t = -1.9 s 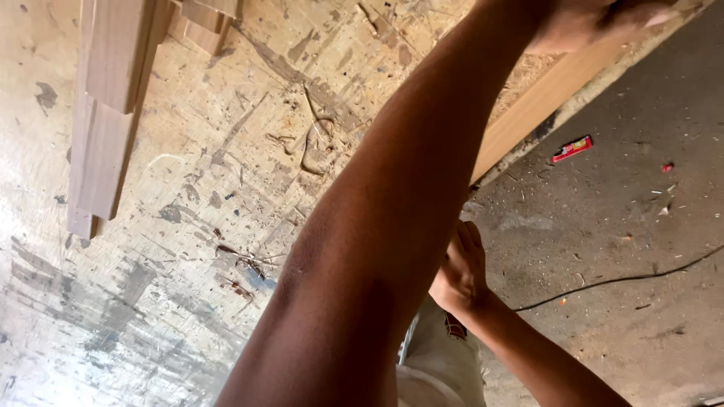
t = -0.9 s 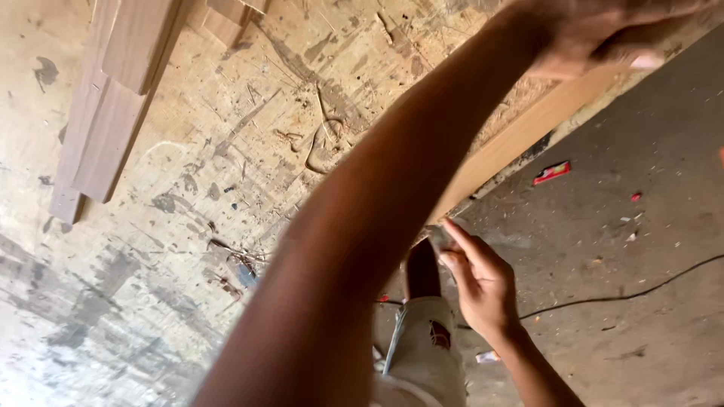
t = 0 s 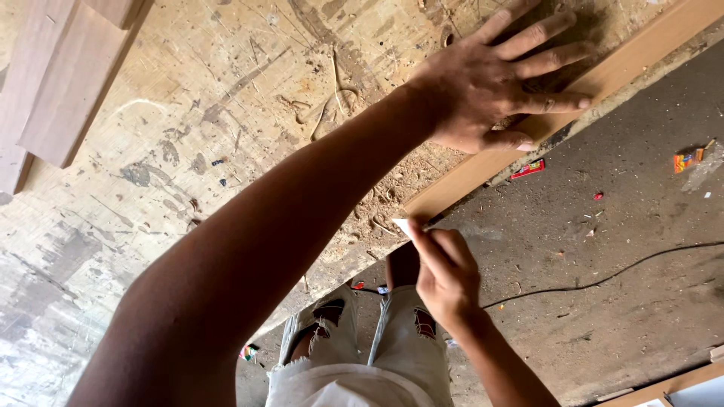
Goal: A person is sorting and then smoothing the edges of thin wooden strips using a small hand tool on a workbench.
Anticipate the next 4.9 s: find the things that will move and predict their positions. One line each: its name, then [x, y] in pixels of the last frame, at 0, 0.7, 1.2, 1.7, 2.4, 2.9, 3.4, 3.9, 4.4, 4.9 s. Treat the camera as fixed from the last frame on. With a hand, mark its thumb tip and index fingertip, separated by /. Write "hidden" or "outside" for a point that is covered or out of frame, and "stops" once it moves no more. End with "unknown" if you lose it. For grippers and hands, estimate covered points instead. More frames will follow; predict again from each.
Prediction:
small metal scraper blade: [403, 226] [414, 211] [408, 212] [425, 200] [395, 218] [510, 324] [692, 233] outside outside outside
left hand: [540, 157]/[596, 104] [535, 160]/[594, 105] [536, 161]/[594, 106] [537, 156]/[592, 102] [537, 161]/[595, 103] [371, 232]/[443, 218] [465, 169]/[508, 147] outside outside outside
right hand: [430, 238]/[422, 220] [429, 221]/[428, 208] [427, 221]/[426, 211] [441, 212]/[435, 198] [405, 236]/[406, 220] [512, 336]/[518, 319] [555, 304]/[564, 300] outside outside outside

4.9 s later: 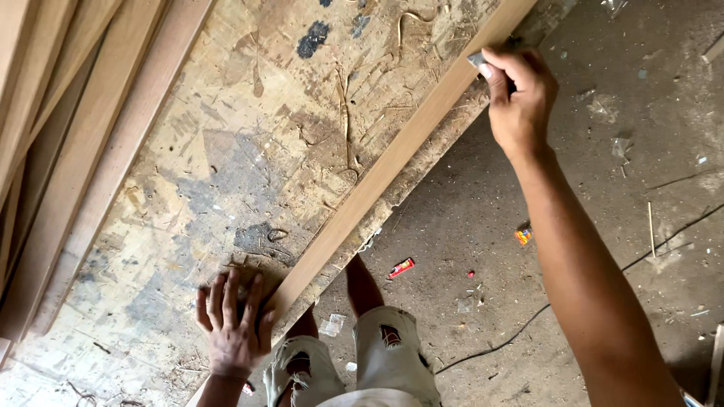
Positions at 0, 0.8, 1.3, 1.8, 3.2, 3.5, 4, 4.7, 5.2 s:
small metal scraper blade: [477, 61] [363, 198] [392, 169] [340, 353] outside outside outside [465, 33] outside
left hand: [272, 312]/[259, 277] [270, 311]/[256, 278] [268, 312]/[253, 281] [255, 314]/[249, 285] [271, 291]/[278, 275] [269, 301]/[275, 285] [294, 304]/[281, 270] stops
right hand: [487, 61]/[487, 52] [375, 199]/[372, 193] [406, 171]/[401, 165] [345, 354]/[338, 345] outside outside outside [478, 36]/[475, 17] outside

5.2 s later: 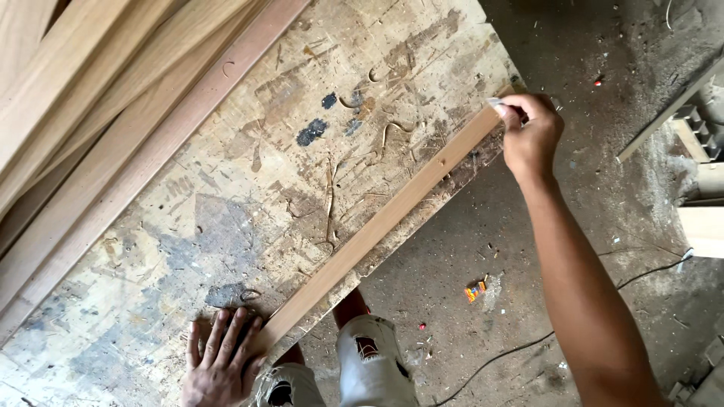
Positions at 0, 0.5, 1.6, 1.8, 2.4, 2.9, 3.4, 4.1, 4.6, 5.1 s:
small metal scraper blade: [496, 103] [496, 96] [481, 105] [504, 83] [483, 101] [433, 147] [375, 205] [395, 199] [327, 257] [339, 247]
left hand: [266, 357]/[257, 318] [264, 357]/[257, 320] [261, 355]/[254, 318] [261, 354]/[254, 318] [261, 355]/[255, 319] [264, 355]/[253, 319] [251, 365]/[243, 334] outside unknown
right hand: [503, 108]/[503, 100] [502, 103]/[502, 92] [485, 109]/[483, 105] [508, 93]/[507, 84] [488, 107]/[483, 106] [440, 154]/[434, 150] [383, 206]/[375, 202] [401, 201]/[397, 195] [344, 254]/[333, 257] [350, 250]/[341, 252]

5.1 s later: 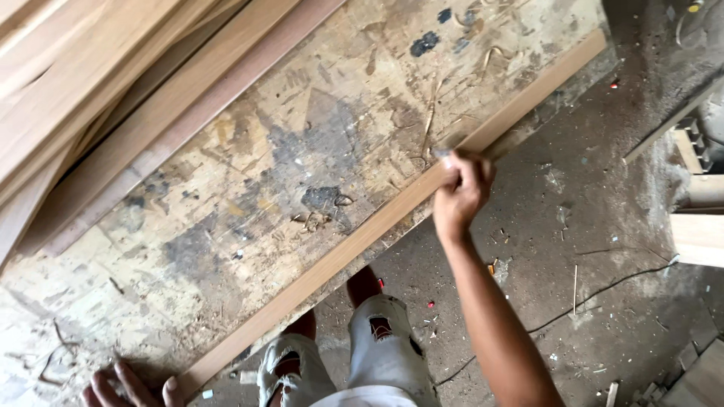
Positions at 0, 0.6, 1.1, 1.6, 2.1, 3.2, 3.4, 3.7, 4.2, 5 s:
small metal scraper blade: [442, 155] [316, 253] [304, 289] [401, 212] [403, 216] [387, 217] [366, 231] [342, 248] [317, 277] [313, 279]
left hand: [169, 381]/[118, 361] [165, 385]/[114, 365] [145, 406]/[103, 377] [174, 399]/[126, 365] [178, 396]/[128, 365] [183, 393]/[133, 365] [184, 393]/[133, 366] [182, 391]/[132, 365] [175, 394]/[128, 366] [168, 396]/[127, 371]
right hand: [451, 160]/[446, 158] [331, 255]/[318, 251] [321, 288]/[308, 286] [412, 218]/[408, 209] [411, 224]/[412, 214] [401, 218]/[399, 219] [387, 231]/[381, 227] [366, 250]/[358, 244] [337, 273]/[331, 270] [315, 291]/[306, 290]

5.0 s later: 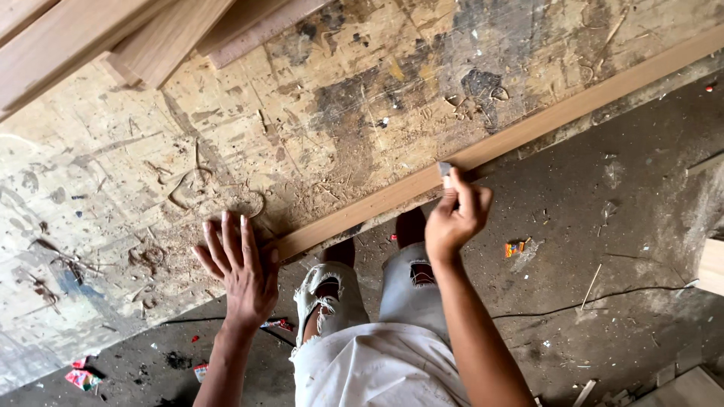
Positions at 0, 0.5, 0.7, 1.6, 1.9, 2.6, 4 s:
long thin wooden strip: [515, 136] [515, 136] [515, 136] [515, 136] [513, 129] [527, 122] [685, 49]
small metal scraper blade: [445, 170] [430, 174] [343, 218] [522, 225] [563, 227] outside outside
left hand: [276, 250]/[245, 216] [276, 249]/[241, 215] [255, 256]/[222, 218] [378, 207]/[378, 179] [441, 173]/[458, 139] [453, 153]/[453, 140] [631, 77]/[654, 45]
right hand: [440, 184]/[438, 178] [436, 187]/[432, 179] [358, 231]/[349, 225] [320, 305]/[312, 308] [555, 232]/[553, 234] outside outside

